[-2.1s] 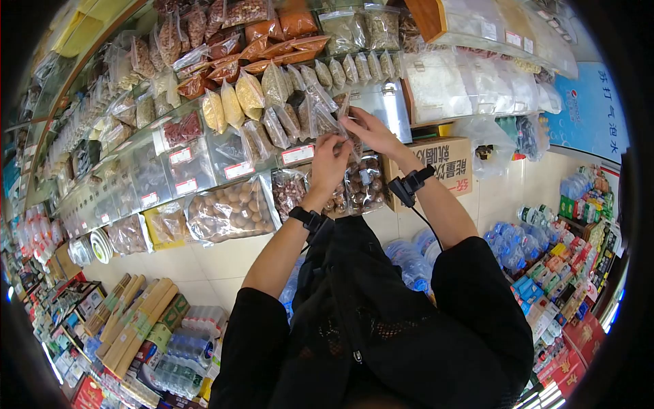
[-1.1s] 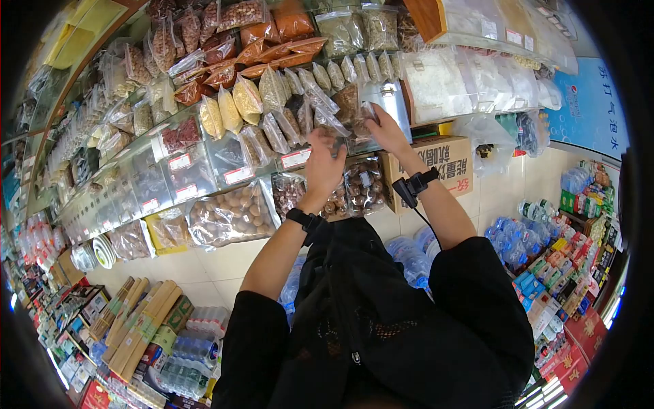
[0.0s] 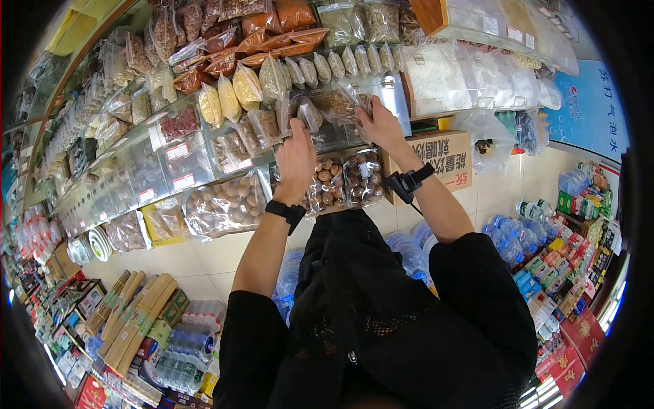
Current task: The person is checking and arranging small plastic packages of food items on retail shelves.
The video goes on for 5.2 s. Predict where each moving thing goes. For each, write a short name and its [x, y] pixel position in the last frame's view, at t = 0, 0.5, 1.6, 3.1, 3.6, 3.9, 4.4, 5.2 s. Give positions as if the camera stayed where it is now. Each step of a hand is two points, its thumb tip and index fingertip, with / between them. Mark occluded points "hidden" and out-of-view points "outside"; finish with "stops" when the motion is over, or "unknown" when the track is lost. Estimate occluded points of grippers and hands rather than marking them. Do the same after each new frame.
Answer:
small clear bag of brown spice: [225, 152] [225, 152] [225, 152] [225, 152] [227, 148] [234, 142] [239, 145] [246, 135]
small clear bag of brown spice: [235, 146] [235, 146] [235, 146] [235, 146] [241, 141] [245, 136] [249, 137] [261, 123]
small clear bag of brown spice: [248, 136] [248, 136] [248, 136] [248, 136] [248, 136] [257, 129] [259, 129] [275, 117]
small clear bag of brown spice: [266, 126] [266, 126] [266, 126] [266, 126] [266, 126] [271, 123] [274, 120] [285, 113]
small clear bag of brown spice: [284, 112] [282, 114] [283, 114] [283, 114] [283, 114] [283, 114] [291, 109] [295, 106]
small clear bag of brown spice: [332, 103] [323, 104] hidden [319, 101] [319, 101] [320, 102] [320, 100] [327, 97]
small clear bag of brown spice: [349, 98] [339, 103] hidden [335, 97] [331, 93] [336, 92] [333, 93] [345, 93]
small clear bag of brown spice: [364, 108] [351, 109] [361, 120] [351, 99] [346, 92] [350, 91] [346, 90] [356, 91]
left hand: [307, 129]/[299, 128] [303, 127]/[293, 119] [332, 120]/[343, 90] [219, 154]/[211, 153] [223, 135]/[232, 153] [243, 141]/[240, 141] [266, 148]/[241, 141] [272, 146]/[236, 132]
right hand: [356, 106]/[372, 107] [337, 111]/[358, 103] [360, 126]/[370, 112] [340, 113]/[358, 85] [341, 78]/[356, 82] [332, 95]/[356, 78] [331, 101]/[350, 69] [348, 105]/[364, 74]

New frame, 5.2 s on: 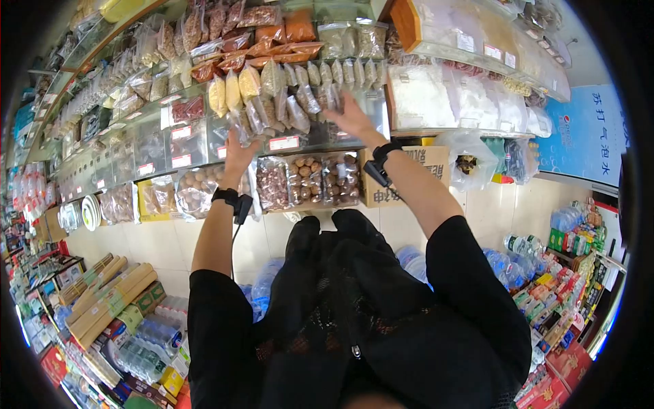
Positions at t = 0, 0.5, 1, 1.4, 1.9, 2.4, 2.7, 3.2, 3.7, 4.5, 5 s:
small clear bag of brown spice: [239, 126] [233, 130] [234, 131] [245, 124] [246, 125] [249, 116] [248, 121] [231, 121] stops
small clear bag of brown spice: [309, 100] [305, 100] [305, 104] [313, 103] [317, 100] [317, 100] [318, 95] stops
small clear bag of brown spice: [324, 98] [323, 102] [323, 104] [331, 105] [335, 104] stops
small clear bag of brown spice: [334, 98] [337, 104] [334, 106] [340, 109] [346, 105] [344, 106] [347, 107] [349, 105] [365, 110] [367, 105] [367, 105]
left hand: [260, 139]/[232, 124] [252, 145]/[226, 135] [253, 140]/[231, 127] [268, 135]/[247, 119] [263, 133]/[249, 124] [263, 126]/[247, 110] [261, 131]/[239, 115] [255, 148]/[241, 139] [316, 148]/[316, 129] [316, 136]/[309, 119] [329, 119]/[312, 126]
right hand: [325, 107]/[344, 86] [332, 126]/[347, 97] [328, 119]/[345, 98] [332, 121]/[349, 104] [337, 117]/[352, 102] [335, 122]/[355, 106] [338, 122]/[359, 103] [344, 120]/[365, 105] [357, 126]/[385, 112] [372, 139]/[374, 128] [355, 118]/[356, 105]

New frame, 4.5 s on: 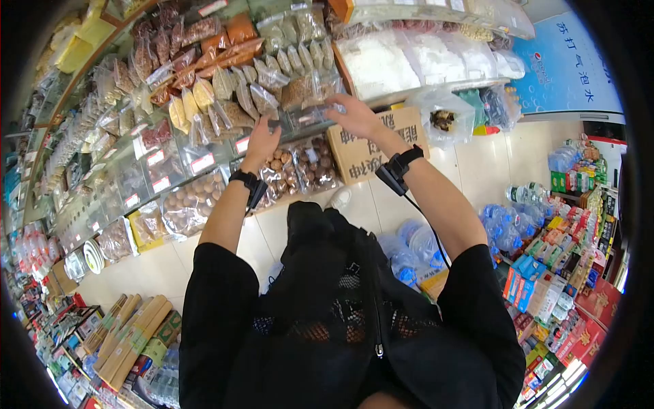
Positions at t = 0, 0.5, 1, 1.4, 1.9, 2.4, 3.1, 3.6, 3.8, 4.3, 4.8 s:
small clear bag of brown spice: [272, 78] [272, 78] [269, 84] [279, 96] stops
clear bag of reddish dried spice: [201, 30] [201, 30] [201, 30] [201, 30] [201, 30] [205, 27] [168, 32] [172, 33] [169, 35] [169, 34] [172, 30]
left hand: [278, 127]/[269, 113] [284, 106]/[273, 120] [269, 105]/[260, 124] [270, 109]/[260, 114] [222, 47]/[222, 46] [214, 38]/[221, 27] [179, 34]/[171, 28] [180, 34]/[163, 32] [178, 35]/[162, 34] [177, 32]/[160, 34] [180, 42]/[183, 30]
right hand: [327, 113]/[328, 103] [307, 98]/[307, 86] [273, 93]/[270, 87] [291, 101]/[290, 96] [268, 68]/[266, 64] [238, 42]/[235, 39] [237, 60]/[236, 62] [246, 68]/[245, 70] [251, 66]/[250, 68] [262, 64]/[260, 65] [266, 63]/[263, 66]

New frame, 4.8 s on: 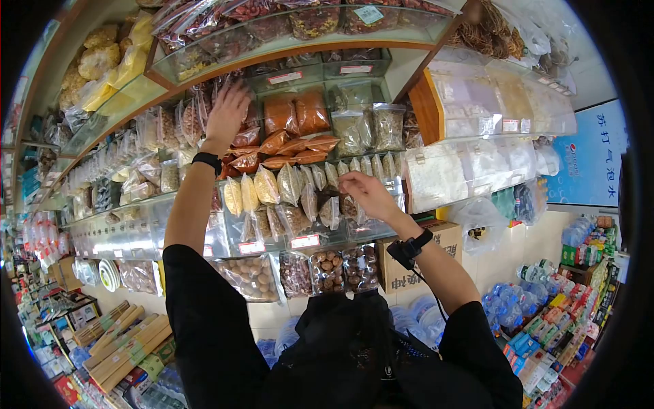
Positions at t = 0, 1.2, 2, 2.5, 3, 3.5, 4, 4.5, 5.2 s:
small clear bag of brown spice: [248, 227] [248, 227] [248, 227] [243, 226] [263, 230] [268, 226] [267, 224] [266, 228] [266, 232]
small clear bag of brown spice: [262, 224] [262, 224] [262, 224] [262, 224] [272, 226] [276, 223] [276, 221] [275, 225] [274, 226]
small clear bag of brown spice: [275, 222] [275, 222] [275, 222] [275, 222] [286, 223] [288, 224] [290, 225] [298, 232] [303, 262]
small clear bag of brown spice: [293, 219] [293, 219] [293, 219] [293, 219] [298, 220] [301, 221] [302, 222] [310, 228] [314, 253]
small clear bag of brown spice: [360, 207] [360, 207] [360, 207] [360, 207] [353, 204] [355, 203] [354, 197] [354, 197] [360, 191]
small clear bag of brown spice: hidden hidden [379, 201] [382, 197] [367, 201] [365, 201] [363, 194] [362, 194] [369, 192]
clear bag of reddish dried spice: [239, 102] [236, 107] [259, 96] stops
left hand: [242, 108]/[247, 93] [236, 119]/[241, 101] [232, 225]/[224, 222] [249, 225]/[246, 225] [275, 244]/[264, 228] [287, 235]/[259, 217] [288, 236]/[260, 221] [290, 241]/[263, 226] [281, 242]/[262, 225]
right hand: [347, 183]/[341, 180] [367, 194]/[363, 188] [390, 203]/[399, 200] [375, 198]/[384, 191] [362, 212]/[376, 195] [344, 221]/[374, 186] [341, 209]/[372, 186] [334, 216]/[372, 189] [358, 201]/[375, 187]

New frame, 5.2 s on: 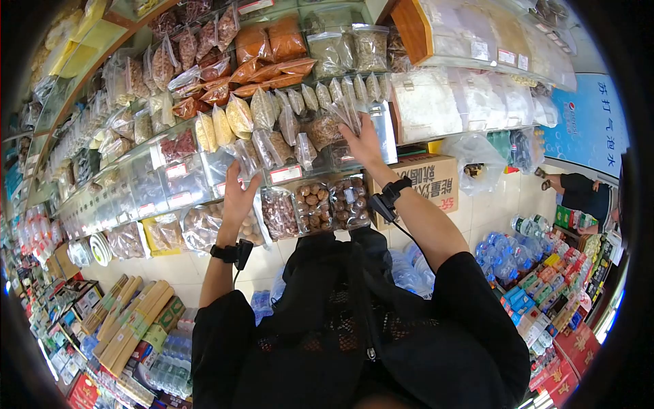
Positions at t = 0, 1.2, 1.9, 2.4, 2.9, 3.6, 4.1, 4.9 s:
small clear bag of brown spice: [239, 163] [222, 168] stops
small clear bag of brown spice: [249, 157] [233, 163] stops
small clear bag of brown spice: [305, 150] [313, 147] [336, 122] [328, 39] outside outside stops
small clear bag of brown spice: [341, 113] [336, 114] [353, 101] [345, 28] outside [357, 2] stops
small clear bag of brown spice: [352, 115] [347, 113] [372, 93] [363, 20] outside [370, 7] stops
left hand: [258, 173]/[237, 158] [312, 152]/[309, 141] [349, 140]/[330, 101] [336, 55]/[319, 21] [334, 23]/outside [343, 20]/[323, 3] [303, 116]/[302, 104] [300, 137]/[285, 135]
right hand: [340, 124]/[358, 110] [337, 125]/[354, 120] [365, 107]/[373, 100] [357, 20]/[365, 23] outside [374, 44]/[385, 25] [334, 151]/[330, 125] [337, 144]/[327, 118]

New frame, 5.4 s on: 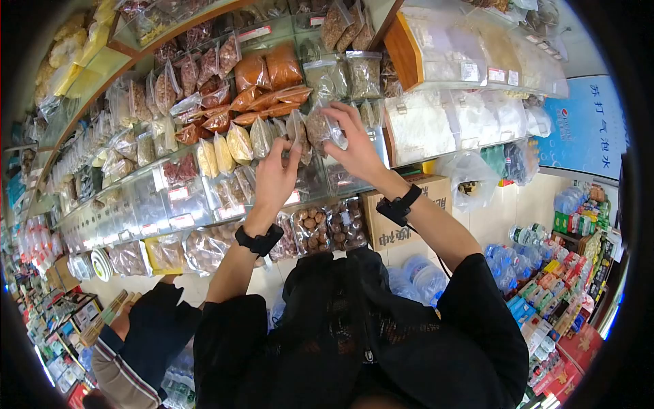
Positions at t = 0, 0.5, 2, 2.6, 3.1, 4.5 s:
small clear bag of brown spice: [266, 177] [266, 177] [266, 177] [293, 181] [307, 85] [282, 39]
small clear bag of brown spice: [297, 133] [291, 38] [297, 33] stops
small clear bag of brown spice: [323, 127] [314, 28] stops
left hand: [297, 146]/[290, 150] [288, 38]/[280, 41] [237, 198]/[233, 189] [268, 185]/[264, 174] [290, 102]/[282, 72] [270, 73]/[253, 48]
right hand: [329, 142]/[325, 111] [310, 37]/[313, 6] [278, 194]/[266, 163] [312, 189]/[300, 166] [317, 89]/[313, 65] [370, 165]/[367, 152]

